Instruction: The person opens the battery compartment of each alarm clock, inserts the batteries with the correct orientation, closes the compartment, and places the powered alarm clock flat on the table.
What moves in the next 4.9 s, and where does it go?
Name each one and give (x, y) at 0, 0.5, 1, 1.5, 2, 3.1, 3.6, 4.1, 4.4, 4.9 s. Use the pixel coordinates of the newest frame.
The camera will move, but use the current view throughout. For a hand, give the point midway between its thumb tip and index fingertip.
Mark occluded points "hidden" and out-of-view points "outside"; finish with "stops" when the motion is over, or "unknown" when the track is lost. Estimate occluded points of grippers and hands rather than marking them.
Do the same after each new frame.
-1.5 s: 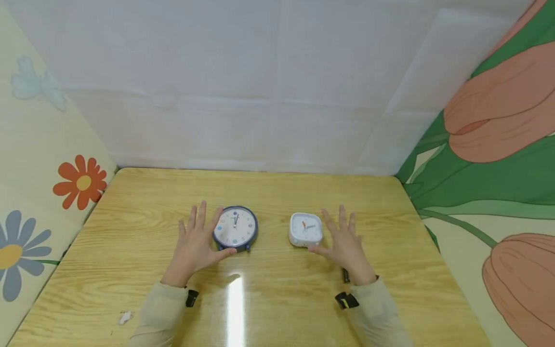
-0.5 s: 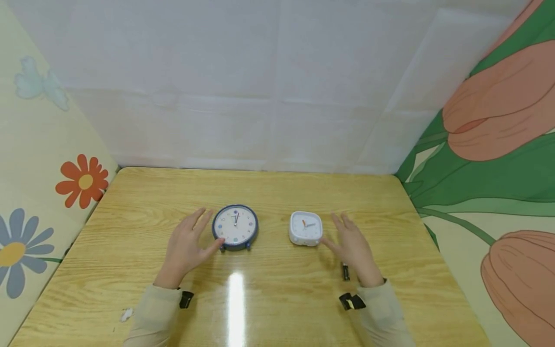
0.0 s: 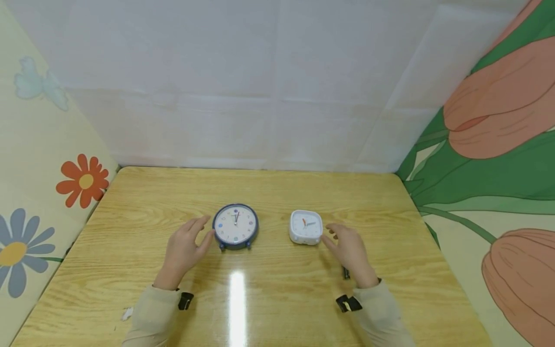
left hand: (211, 226) (207, 228) (206, 228) (205, 229) (204, 229) (207, 220) (212, 217) (216, 216) stops
right hand: (327, 234) (319, 235) (307, 233) (296, 233) (285, 231) (273, 229) (273, 229) (270, 228) stops

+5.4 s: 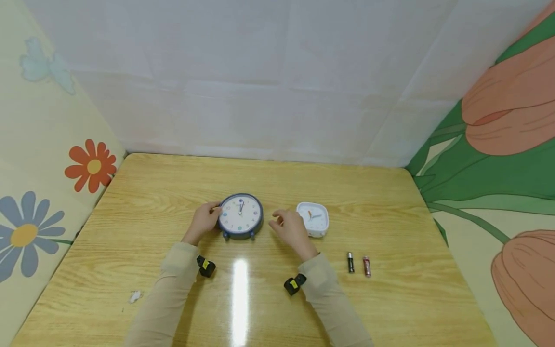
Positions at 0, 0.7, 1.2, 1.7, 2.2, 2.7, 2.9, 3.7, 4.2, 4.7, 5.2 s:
left hand: (220, 206) (219, 206) (219, 206) (220, 208) (223, 211) (224, 211) (225, 212) (229, 214) (229, 215) (234, 210) (236, 208)
right hand: (272, 220) (265, 212) (260, 211) (260, 212) (262, 209) (261, 206) (261, 205) (256, 202) (250, 200) stops

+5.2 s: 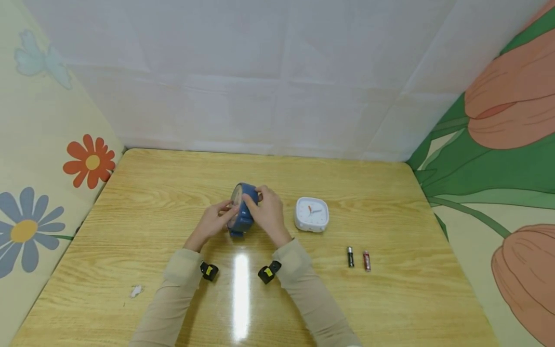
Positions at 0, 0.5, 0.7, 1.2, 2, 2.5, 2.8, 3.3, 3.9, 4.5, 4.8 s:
right hand: (250, 194) (252, 193) (254, 193) (249, 201) (245, 204) (245, 203) (245, 205) (249, 205) (246, 208) (247, 205) (249, 204)

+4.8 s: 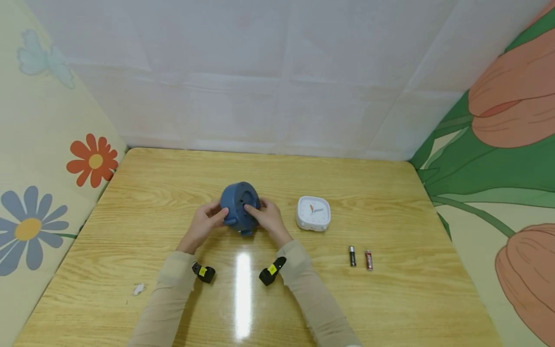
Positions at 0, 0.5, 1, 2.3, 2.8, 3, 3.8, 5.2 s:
right hand: (251, 203) (256, 204) (257, 206) (260, 207) (259, 207) (259, 207) (259, 208) (241, 219)

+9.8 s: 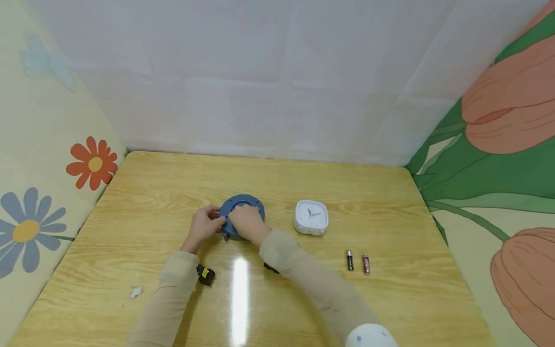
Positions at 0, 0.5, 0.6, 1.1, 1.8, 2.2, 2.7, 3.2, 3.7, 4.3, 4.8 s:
right hand: (232, 220) (229, 225) (229, 225) (232, 225) (234, 226) (237, 226) (236, 219) (238, 219) (239, 218) stops

